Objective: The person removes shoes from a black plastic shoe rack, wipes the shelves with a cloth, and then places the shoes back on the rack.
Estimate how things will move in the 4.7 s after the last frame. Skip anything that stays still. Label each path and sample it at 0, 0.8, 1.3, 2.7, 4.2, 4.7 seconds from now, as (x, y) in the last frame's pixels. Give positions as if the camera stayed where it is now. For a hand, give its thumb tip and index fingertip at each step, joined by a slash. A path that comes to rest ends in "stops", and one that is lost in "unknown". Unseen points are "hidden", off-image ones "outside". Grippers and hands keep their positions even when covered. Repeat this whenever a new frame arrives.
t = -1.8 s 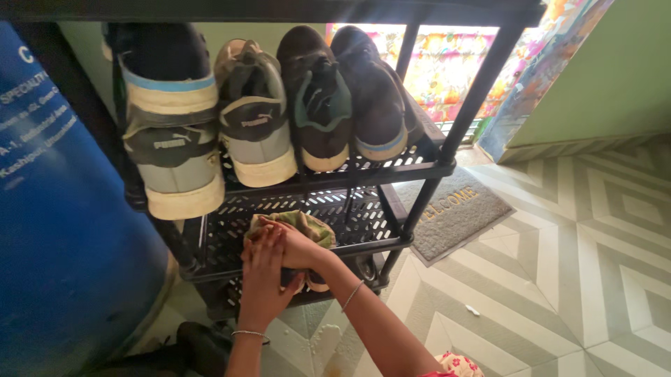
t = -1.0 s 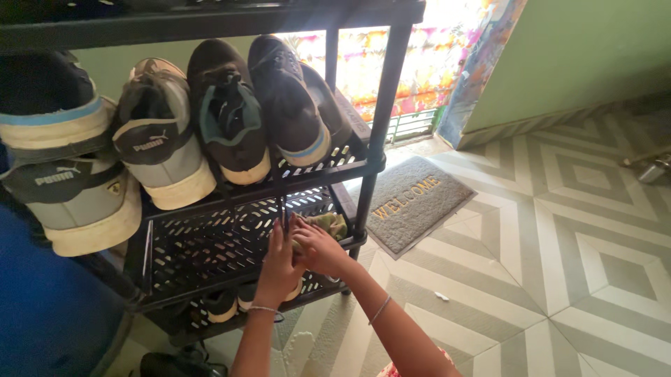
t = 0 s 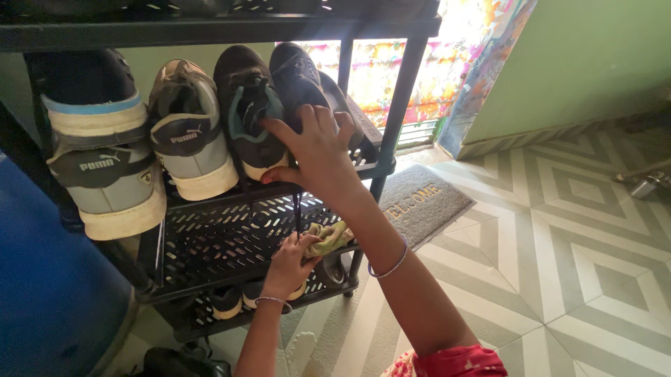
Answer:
green cloth: (327, 239) (220, 251) (219, 253) (218, 254) (222, 257) (234, 262)
black sneaker with teal collar: (252, 112) (254, 117) (269, 145) (318, 271) (294, 222) (290, 225)
navy sneaker with blue heel stripe: (299, 84) (298, 85) (313, 107) (353, 243) (331, 209) (331, 217)
left hand: (322, 258)/(318, 241) (207, 274)/(196, 263) (206, 275)/(195, 261) (206, 278)/(194, 262) (206, 277)/(197, 267) (210, 272)/(211, 261)
right hand: (259, 180)/(266, 121) (264, 176)/(281, 129) (298, 195)/(312, 150) (344, 327)/(358, 302) (294, 253)/(305, 218) (224, 300)/(224, 260)

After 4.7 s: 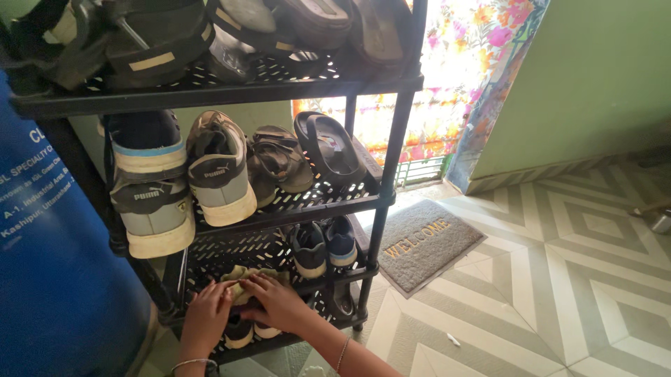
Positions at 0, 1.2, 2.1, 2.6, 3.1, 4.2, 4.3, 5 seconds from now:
green cloth: (252, 282) hidden (231, 262) (260, 274) (261, 277) (266, 284) stops
grey Puma sneaker: (220, 169) (220, 169) (220, 169) (220, 169) (220, 169) (220, 169) (220, 169) (230, 190)
left hand: (230, 291)/(231, 282) (244, 278)/(223, 248) (235, 276)/(201, 249) (231, 274)/(205, 250) (241, 278)/(223, 253) (250, 212)/(236, 168) (258, 217)/(236, 156) (255, 274)/(263, 211)
right hand: (242, 316)/(243, 280) (237, 252)/(246, 237) (223, 297)/(204, 282) (234, 299)/(226, 288) (275, 287)/(269, 277) (275, 304)/(278, 279) (276, 305)/(278, 280) (280, 300)/(277, 275)

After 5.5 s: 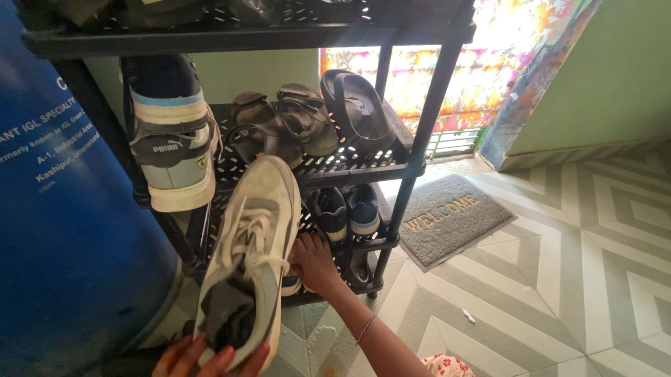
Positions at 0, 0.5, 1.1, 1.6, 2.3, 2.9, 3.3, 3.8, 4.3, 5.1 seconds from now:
green cloth: hidden hidden (294, 267) (312, 261) (320, 251) (320, 257) (324, 254) (325, 267) (215, 257) hidden
grey Puma sneaker: (250, 260) (264, 287) (263, 233) (279, 221) stops
grey Puma sneaker: (175, 164) (175, 164) (175, 164) (175, 164) (175, 164) (175, 164) (175, 164) (175, 164) (192, 202) (260, 312)
navy sneaker with blue heel stripe: (165, 92) (165, 92) (165, 92) (165, 92) (165, 92) (165, 92) (166, 92) (165, 120) (153, 121) (170, 281)
left hand: (248, 357)/(262, 353) (252, 359)/(265, 355) (258, 286)/(272, 233) (284, 254)/(289, 210) (287, 249)/(292, 218) (212, 145)/(137, 104) (204, 117)/(127, 69) (192, 161)/(147, 124) (162, 176)/(43, 151) (195, 310)/(176, 281)
right hand: (295, 267)/(293, 243) (289, 266)/(290, 241) (312, 272)/(302, 257) (342, 266)/(329, 249) (347, 255)/(337, 238) (349, 263)/(338, 245) (348, 265)/(342, 243) (338, 261)/(341, 248) (186, 260)/(202, 184) (305, 369)/(296, 347)

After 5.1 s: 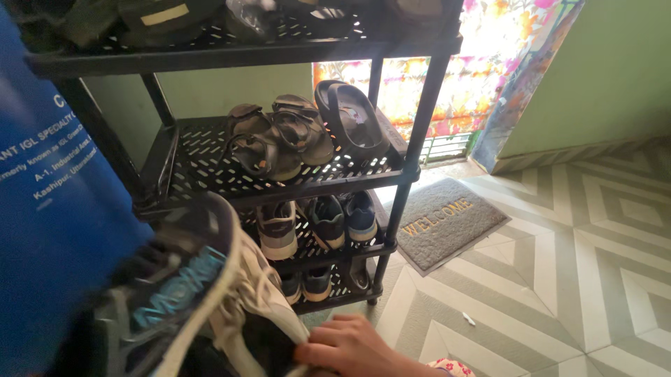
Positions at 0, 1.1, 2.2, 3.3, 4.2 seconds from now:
grey Puma sneaker: (260, 319) (335, 350) (350, 328) stops
navy sneaker with blue heel stripe: (168, 293) (304, 327) (296, 321) stops
dark strapped sandal: (260, 145) (260, 145) (257, 134) (242, 294) (301, 328)
dark strapped sandal: (302, 129) (302, 129) (297, 117) (338, 291) (351, 331)
left hand: (194, 321)/(174, 293) (279, 352)/(283, 312) (282, 176)/(260, 147) (250, 365)/(252, 347) (264, 360)/(268, 352)
right hand: (308, 375)/(299, 352) (373, 342)/(368, 342) (304, 169)/(290, 128) (396, 313)/(398, 306) (378, 356)/(370, 345)

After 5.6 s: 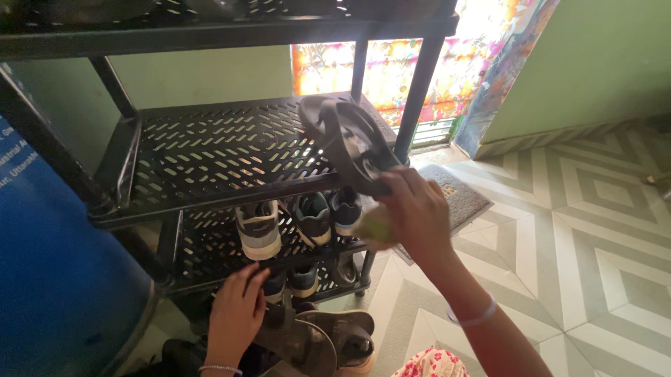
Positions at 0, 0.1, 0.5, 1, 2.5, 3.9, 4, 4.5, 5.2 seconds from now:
green cloth: (375, 226) (391, 250) (466, 357) (467, 371) (368, 281) (354, 285) (365, 304) (460, 355) (522, 373)
black sneaker with teal collar: (312, 218) (312, 218) (312, 218) (312, 218) (312, 218) (313, 245) (315, 261) (394, 315) (470, 327)
navy sneaker with blue heel stripe: (346, 210) (346, 210) (346, 210) (346, 210) (346, 210) (343, 215) (341, 224) (410, 267) (493, 283)
grey Puma sneaker: (259, 229) (259, 229) (265, 227) (262, 226) (234, 259) (291, 331) (288, 332) (293, 332) (296, 327)
black flip-flop: (351, 143) (357, 159) (403, 263) (433, 300) (387, 294) stops
left hand: (260, 294)/(263, 271) (262, 277)/(259, 251) (275, 245)/(260, 214) (272, 242)/(259, 222) (217, 313)/(217, 293) (247, 356)/(243, 354) (246, 356)/(244, 352) (238, 369)/(243, 354) outside
right hand: (380, 200)/(382, 178) (400, 225)/(404, 202) (471, 341)/(477, 322) (462, 344)/(458, 327) (362, 258)/(362, 233) (347, 253)/(344, 238) (357, 274)/(353, 258) (443, 318)/(436, 298) (507, 319)/(501, 305)

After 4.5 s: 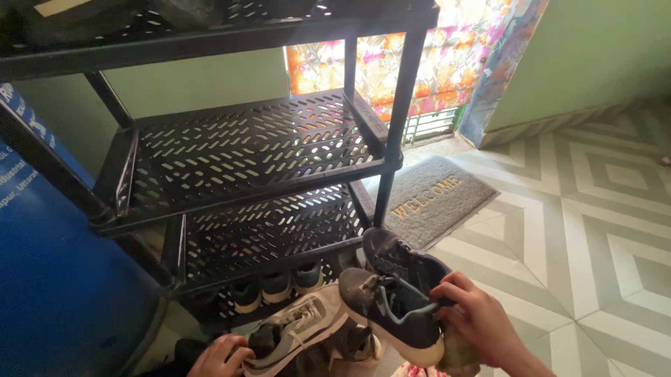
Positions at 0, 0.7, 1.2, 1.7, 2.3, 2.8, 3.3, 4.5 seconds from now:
green cloth: (459, 351) (523, 367) outside outside (443, 292) (376, 206) (279, 147) (197, 168)
black sneaker with teal collar: (390, 312) (463, 319) (531, 360) (467, 348) (420, 317) (418, 313) (418, 313) hidden
navy sneaker with blue heel stripe: (407, 264) (489, 276) (547, 304) (489, 310) (452, 304) (440, 302) stops
left hand: (246, 367)/(250, 352) outside outside outside (284, 367)/(284, 361) (298, 349)/(298, 338) (269, 363)/(267, 351) outside/(232, 368)
right hand: (442, 313)/(434, 294) (507, 313)/(501, 299) (574, 343)/(568, 323) (496, 337)/(496, 325) (429, 335)/(431, 328) (411, 205)/(418, 202) (290, 163)/(286, 140) (209, 192)/(208, 182)

